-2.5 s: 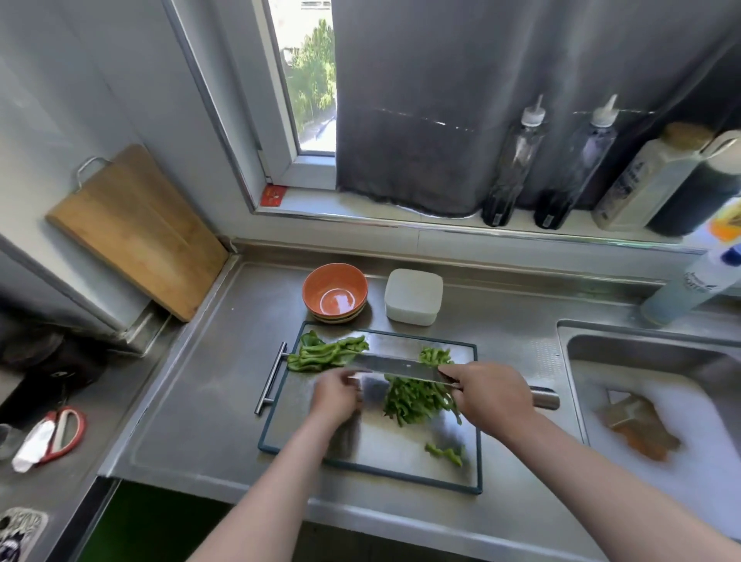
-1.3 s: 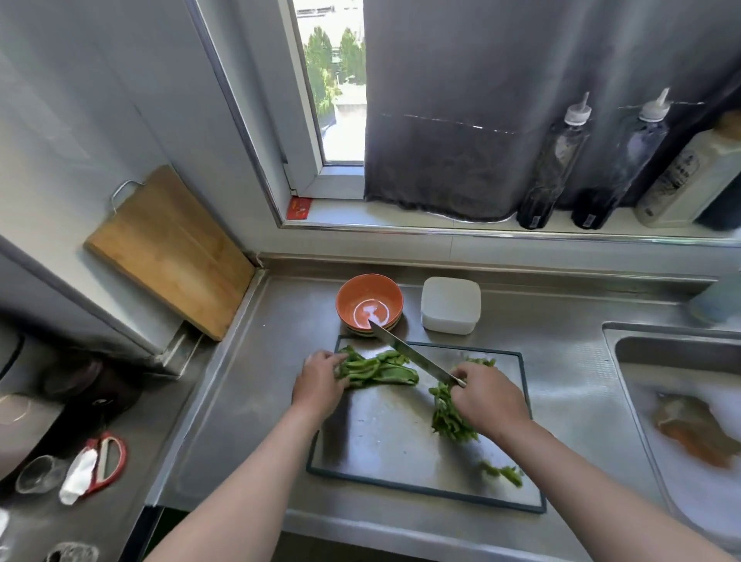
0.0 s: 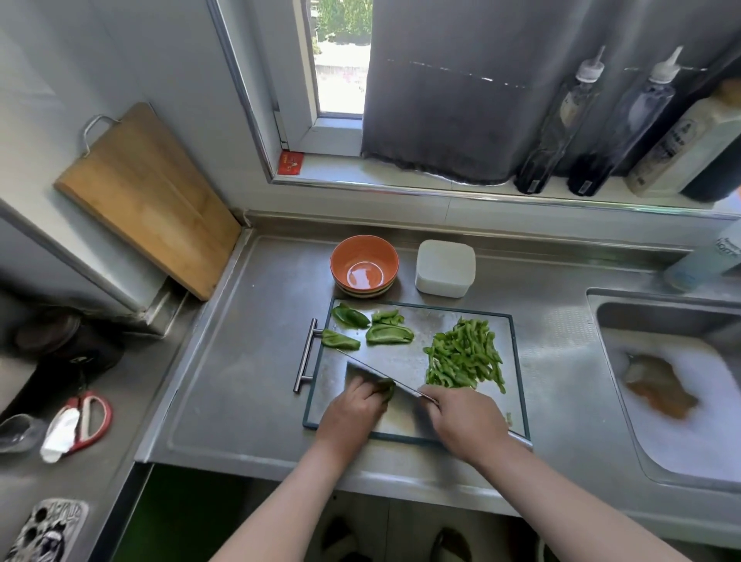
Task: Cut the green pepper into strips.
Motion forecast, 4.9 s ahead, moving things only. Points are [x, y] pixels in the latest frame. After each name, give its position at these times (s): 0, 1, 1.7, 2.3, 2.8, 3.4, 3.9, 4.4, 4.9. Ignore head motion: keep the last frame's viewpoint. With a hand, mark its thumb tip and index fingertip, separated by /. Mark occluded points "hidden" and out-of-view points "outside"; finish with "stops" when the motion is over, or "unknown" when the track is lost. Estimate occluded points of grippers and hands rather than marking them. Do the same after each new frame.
steel kitchen knife: [403, 386] [391, 380] [396, 388] [375, 379] [375, 377] [390, 385] [373, 376] [417, 358] [457, 336]
left hand: [384, 405]/[385, 399] [382, 402]/[386, 395] [381, 402]/[388, 392] [382, 396]/[388, 391] [382, 397]/[385, 394] [378, 404]/[389, 395] [382, 398]/[385, 397] [352, 366]/[359, 355] [420, 362]/[420, 362]
right hand: [426, 394]/[419, 397] [426, 395]/[419, 404] [431, 400]/[430, 412] [409, 391]/[402, 394] [405, 389]/[402, 399] [422, 395]/[436, 415] [408, 393]/[411, 410] [439, 373]/[449, 400] [482, 356]/[496, 383]

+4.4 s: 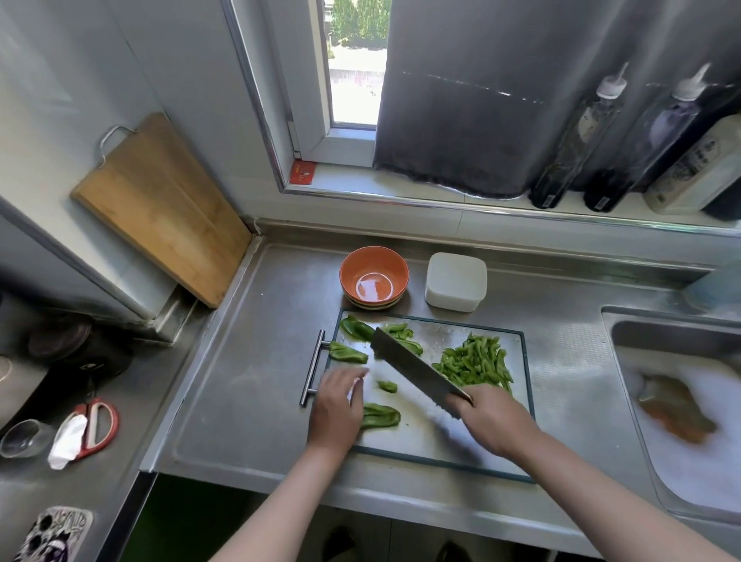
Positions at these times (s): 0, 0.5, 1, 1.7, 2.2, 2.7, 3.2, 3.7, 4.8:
steel kitchen knife: [426, 377] [468, 355] [486, 350] [475, 380] [479, 378] [429, 369] [390, 400] [389, 413] [381, 409]
left hand: [360, 382]/[367, 370] [429, 379]/[428, 379] [448, 372]/[448, 369] [415, 316]/[425, 308] [472, 350]/[477, 343] [352, 352]/[364, 350] [380, 427]/[387, 421] [373, 429]/[396, 414] [378, 426]/[393, 412]
right hand: [449, 393]/[458, 421] [493, 377]/[508, 407] [509, 371]/[514, 399] [520, 395]/[503, 390] [524, 392]/[508, 388] [455, 388]/[468, 411] [418, 408]/[424, 430] [421, 427]/[427, 439] [410, 421]/[408, 427]

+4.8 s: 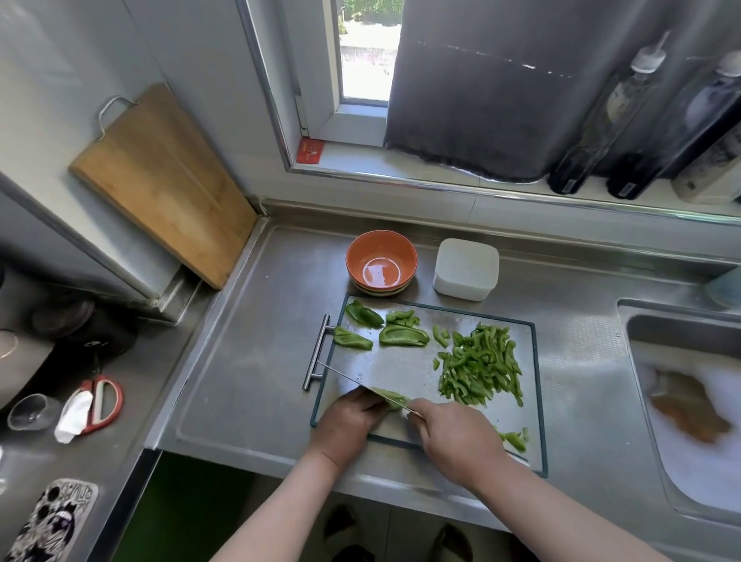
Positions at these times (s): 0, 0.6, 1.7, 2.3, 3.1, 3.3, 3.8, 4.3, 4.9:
steel kitchen knife: [384, 397] [378, 390] [371, 388] [397, 384] [377, 385] [370, 376] [383, 403] [361, 379] [380, 400]
green pepper piece: [391, 400] [388, 403] [381, 404] [382, 402] [377, 402] [378, 403] [378, 403] [375, 405] [372, 404]
left hand: [381, 413]/[396, 400] [386, 411]/[393, 401] [375, 408]/[382, 405] [369, 411]/[378, 406] [375, 406]/[377, 405] [373, 408]/[377, 408] [371, 416]/[379, 407] [372, 411]/[377, 410] [367, 408]/[372, 408]
right hand: [413, 410]/[412, 416] [418, 411]/[418, 417] [402, 406]/[409, 418] [435, 401]/[439, 414] [409, 409]/[413, 420] [395, 395]/[403, 407] [412, 419]/[429, 435] [395, 404]/[401, 411] [407, 419]/[423, 435]

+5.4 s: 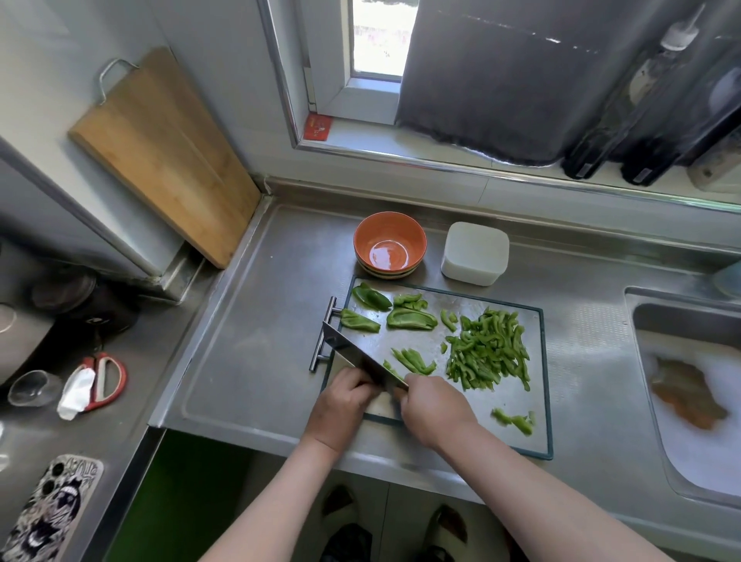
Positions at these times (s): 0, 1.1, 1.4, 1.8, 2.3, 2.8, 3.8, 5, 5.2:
steel kitchen knife: [370, 365] [369, 368] [386, 361] [463, 322] [482, 304] [455, 311] [395, 370] [418, 354] [439, 333]
green pepper piece: [380, 386] [375, 381] [396, 374] [423, 364] hidden hidden hidden hidden hidden
green pepper piece: [411, 320] [411, 320] [411, 320] [411, 320] [419, 319] [414, 332] [377, 364] [384, 371] [405, 378]
left hand: [375, 389]/[377, 391] [368, 386]/[369, 389] [368, 387]/[370, 388] [402, 365]/[415, 352] [395, 317]/[413, 299] [396, 338]/[397, 342] [365, 393]/[379, 377] [381, 384]/[383, 380] [405, 389]/[404, 388]
right hand: [399, 386]/[407, 397] [401, 395]/[408, 406] [409, 385]/[415, 404] [485, 347]/[491, 373] [502, 328]/[511, 353] [475, 333]/[482, 357] [423, 385]/[431, 388] [450, 373]/[456, 383] [465, 357]/[474, 377]

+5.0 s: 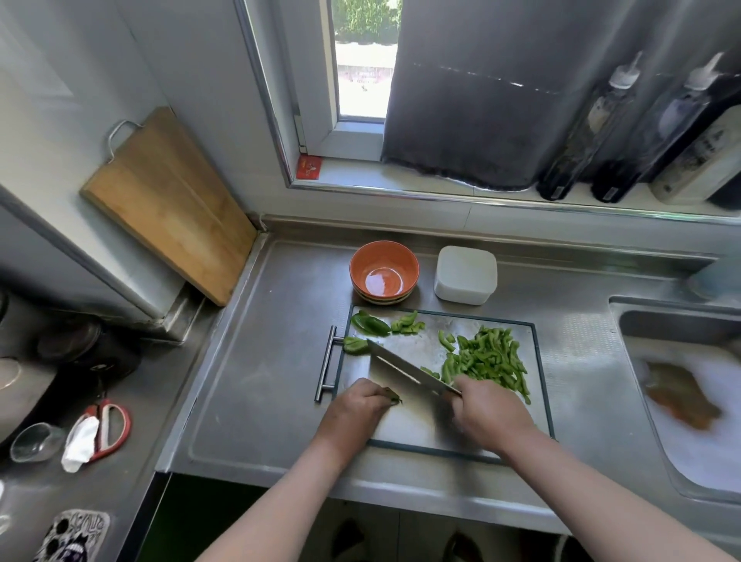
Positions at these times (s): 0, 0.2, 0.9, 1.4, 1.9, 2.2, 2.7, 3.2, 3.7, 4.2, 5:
steel kitchen knife: [421, 375] [439, 354] [457, 388] [430, 410] [393, 382] [421, 402] [388, 376] [415, 400] [385, 376] [412, 400] [399, 370]
green pepper piece: [389, 395] [410, 400] [409, 401] [407, 402] [404, 401] [406, 398] [404, 401] [411, 400] [404, 402] stops
left hand: [388, 409]/[389, 405] [411, 411]/[410, 411] [406, 413]/[408, 413] [405, 415]/[414, 406] [406, 407]/[409, 408] [408, 410]/[412, 405] [409, 407]/[410, 411] [410, 406]/[411, 403] [404, 408]/[407, 410] [407, 408]/[412, 405] [403, 409]/[402, 411]
right hand: [453, 392]/[460, 402] [467, 375]/[478, 394] [486, 405]/[492, 418] [470, 426]/[473, 429] [433, 401]/[436, 403] [456, 417]/[465, 423] [427, 396]/[432, 404] [449, 416]/[460, 424] [424, 395]/[428, 403] [450, 416]/[457, 422] [423, 387]/[431, 397]

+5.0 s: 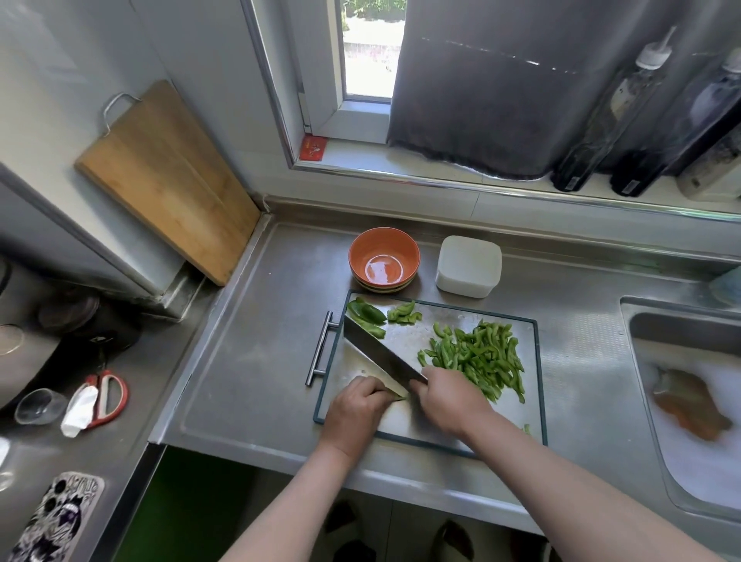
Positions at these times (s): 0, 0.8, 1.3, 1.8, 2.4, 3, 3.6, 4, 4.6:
steel kitchen knife: [389, 360] [372, 371] [387, 384] [384, 383] [388, 382] [377, 387] [413, 372] [397, 389] [382, 359]
right hand: [412, 379]/[420, 390] [416, 394]/[416, 399] [414, 396]/[429, 410] [419, 403]/[426, 413] [416, 397]/[429, 410] [422, 410]/[422, 417] [448, 394]/[452, 408] [433, 407]/[441, 416] [404, 383]/[411, 395]

